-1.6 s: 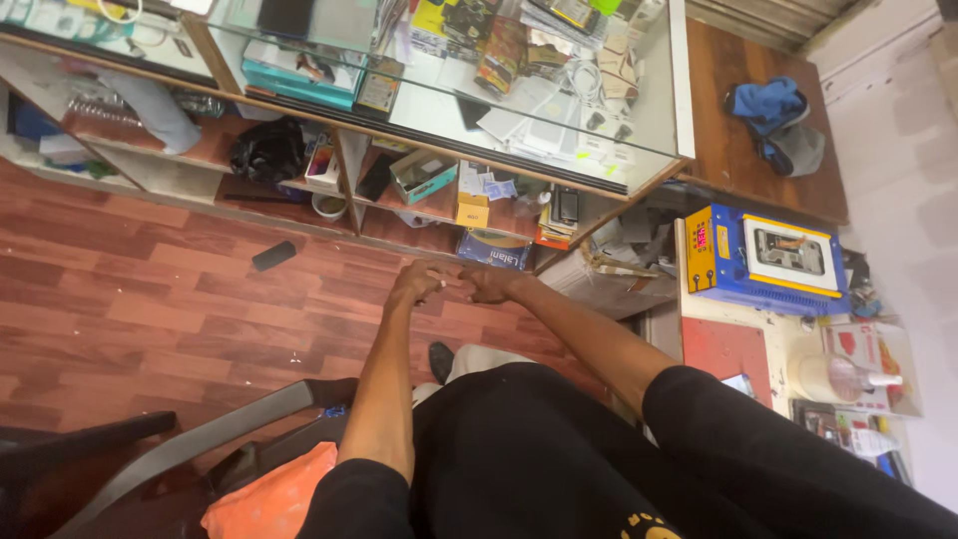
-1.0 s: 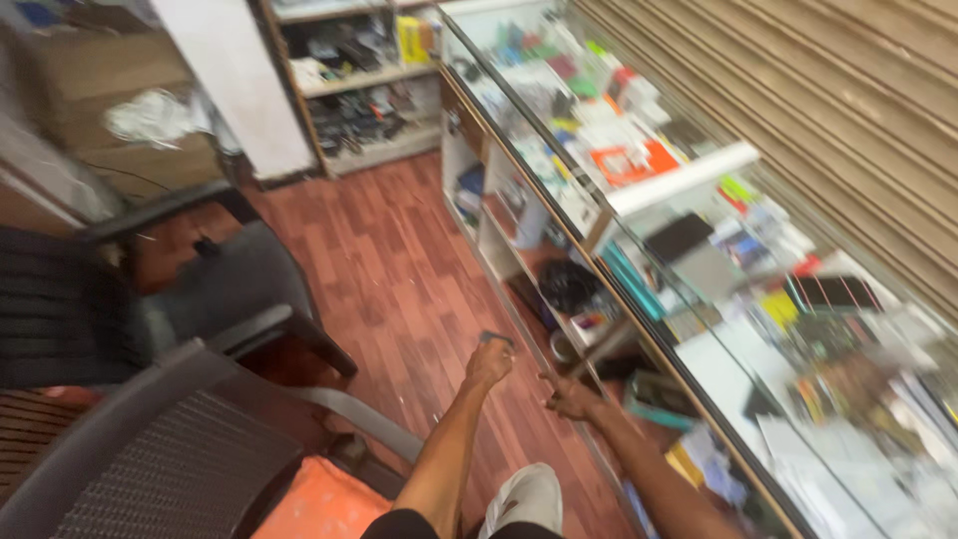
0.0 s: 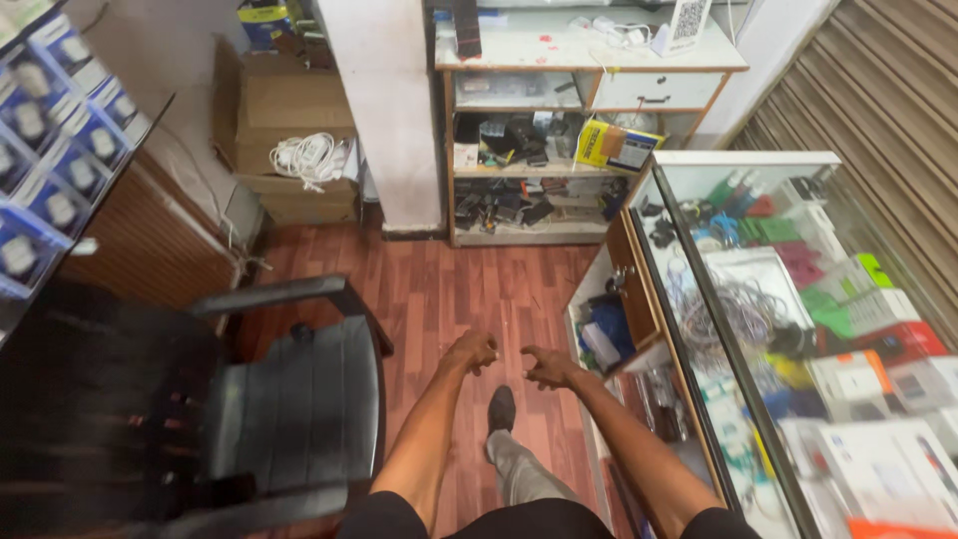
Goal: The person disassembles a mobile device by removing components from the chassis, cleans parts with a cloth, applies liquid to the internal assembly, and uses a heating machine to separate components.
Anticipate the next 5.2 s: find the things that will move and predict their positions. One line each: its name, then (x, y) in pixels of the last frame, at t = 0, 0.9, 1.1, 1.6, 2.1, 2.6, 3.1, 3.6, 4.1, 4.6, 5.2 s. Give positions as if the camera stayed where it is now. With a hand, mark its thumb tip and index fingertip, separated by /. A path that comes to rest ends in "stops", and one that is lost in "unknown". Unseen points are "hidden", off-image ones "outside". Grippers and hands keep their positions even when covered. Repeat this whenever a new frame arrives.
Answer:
left hand: (490, 357)/(493, 348) (572, 194)/(577, 195) (588, 210)/(587, 217) (567, 333)/(549, 326) (556, 334)/(551, 331) (583, 330)/(587, 328) (595, 344)/(604, 342) (620, 379)/(619, 370) (626, 377)/(628, 375) stops
right hand: (524, 374)/(522, 349) (583, 204)/(588, 194) (590, 217)/(595, 208) (581, 316)/(548, 318) (565, 325)/(548, 336) (584, 345)/(590, 339) (587, 356)/(596, 350) (598, 398)/(614, 398) (610, 351)/(627, 362) (625, 355)/(628, 363) (621, 355)/(623, 362)

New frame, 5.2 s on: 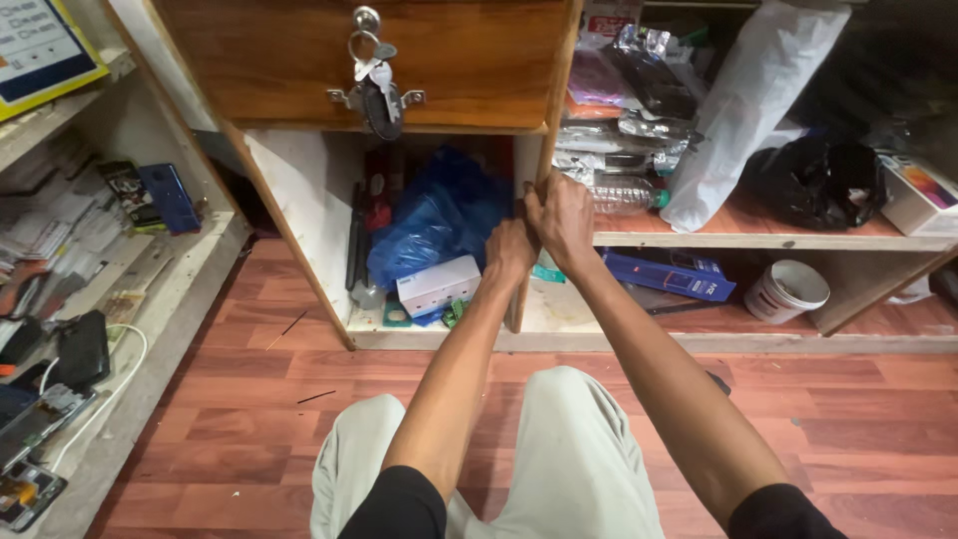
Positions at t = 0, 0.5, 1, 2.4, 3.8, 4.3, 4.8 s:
left hand: (539, 222)/(528, 220) (537, 219)/(522, 209) (541, 231)/(526, 223) (539, 233)/(523, 231) (552, 232)/(523, 222) (684, 347)/(676, 335) (823, 349)/(829, 331)
right hand: (528, 186)/(543, 190) (522, 181)/(539, 190) (532, 185)/(544, 185) (529, 191)/(544, 189) (534, 185)/(549, 179) (620, 259)/(624, 241) (872, 301)/(865, 296)

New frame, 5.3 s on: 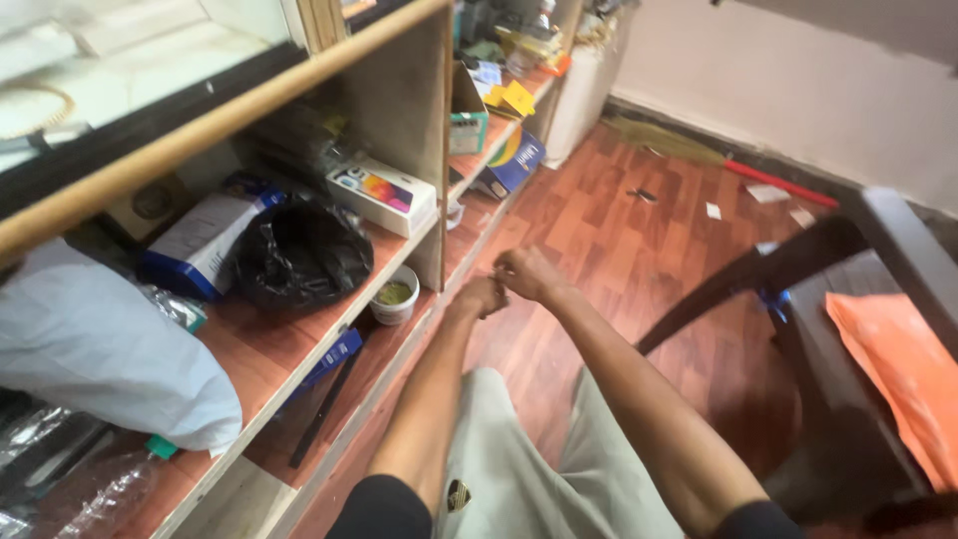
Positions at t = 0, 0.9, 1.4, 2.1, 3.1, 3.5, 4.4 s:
left hand: (509, 300)/(500, 298) (528, 243)/(522, 240) (529, 218)/(517, 221) (457, 174)/(455, 165) (504, 176)/(501, 173) (547, 135)/(537, 132) (475, 71)/(475, 86)
right hand: (495, 273)/(496, 265) (533, 237)/(531, 232) (539, 217)/(537, 215) (520, 152)/(519, 148) (512, 88)/(500, 81) (496, 49)/(487, 40) (470, 66)/(464, 53)

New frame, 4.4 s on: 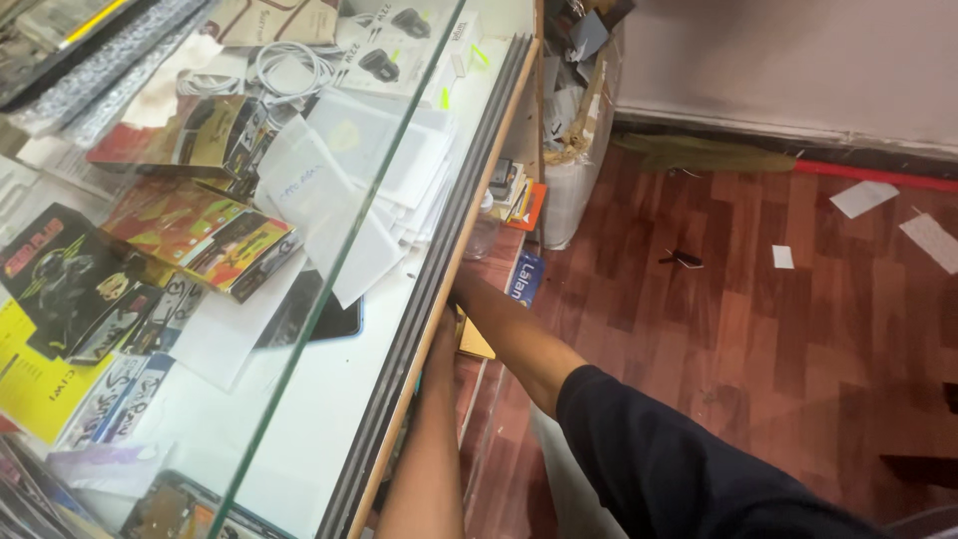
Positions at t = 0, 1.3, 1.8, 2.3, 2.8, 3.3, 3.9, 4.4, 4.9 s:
right hand: (416, 274)/(404, 257) outside outside outside outside outside outside outside outside

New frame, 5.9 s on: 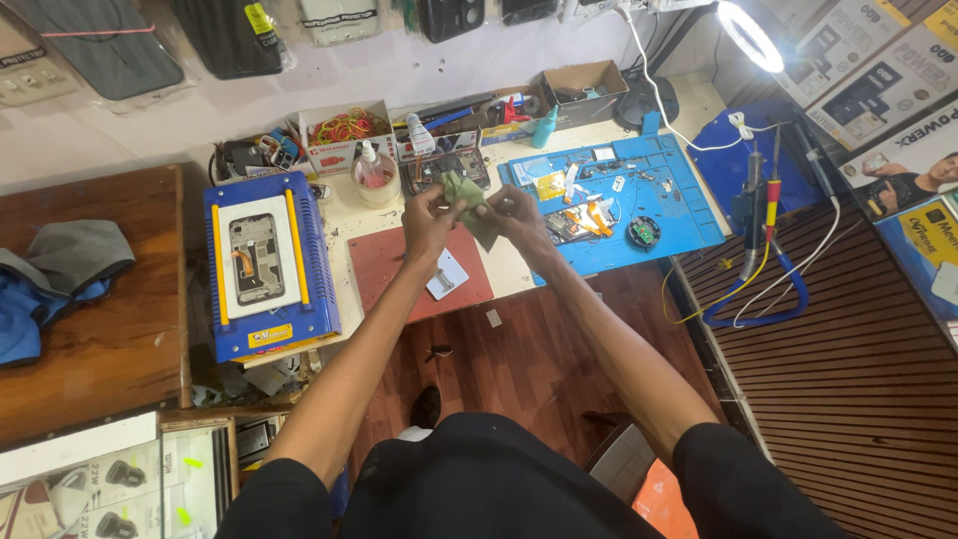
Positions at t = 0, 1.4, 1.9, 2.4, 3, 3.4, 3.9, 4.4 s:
green cloth: (469, 205) (460, 239) (447, 258) (389, 247) (311, 242) (310, 238) (283, 185) (223, 161)
left hand: (465, 201)/(461, 191) (438, 229)/(429, 232) (425, 255)/(430, 240) (376, 237)/(375, 222) (309, 196)/(315, 204) (313, 199)/(322, 206) (260, 166)/(268, 153) (198, 216)/(200, 211)
right hand: (481, 211)/(489, 209) (480, 233)/(484, 213) (473, 250)/(446, 218) (401, 228)/(397, 213) (331, 215)/(320, 189) (348, 217)/(342, 198) (275, 127)/(285, 125) (235, 153)/(214, 138)

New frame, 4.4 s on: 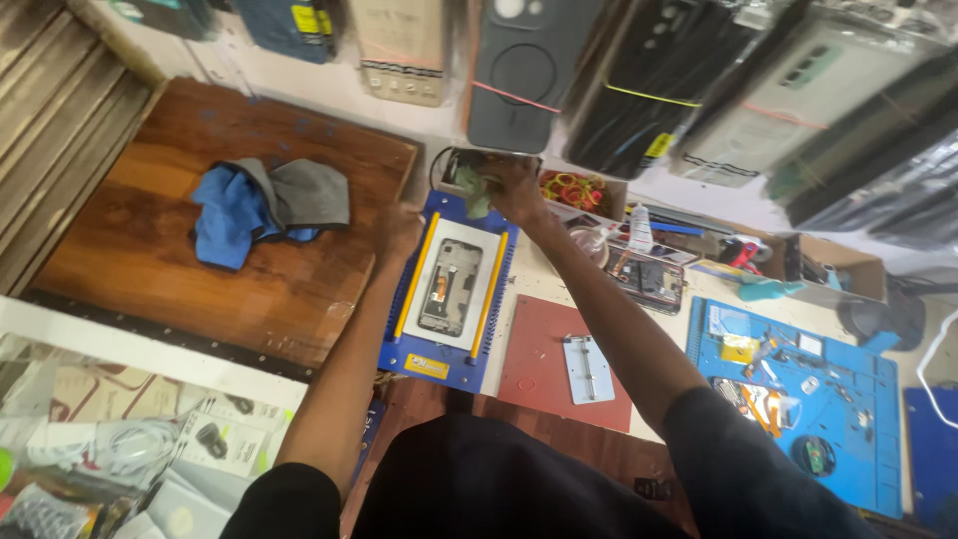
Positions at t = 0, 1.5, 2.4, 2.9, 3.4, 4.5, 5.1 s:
green cloth: (474, 189) (520, 208) (516, 249) (507, 319) (508, 254) (492, 356) (459, 412)
left hand: (418, 218)/(421, 212) (418, 238)/(415, 241) (414, 268)/(412, 267) (410, 273)/(407, 271) (404, 272)/(402, 268) (400, 323)/(395, 293) (428, 384)/(392, 306)
right hand: (488, 186)/(480, 166) (523, 202)/(518, 201) (530, 235)/(529, 235) (518, 300)/(506, 298) (514, 244)/(509, 247) (492, 349)/(490, 341) (462, 412)/(469, 402)

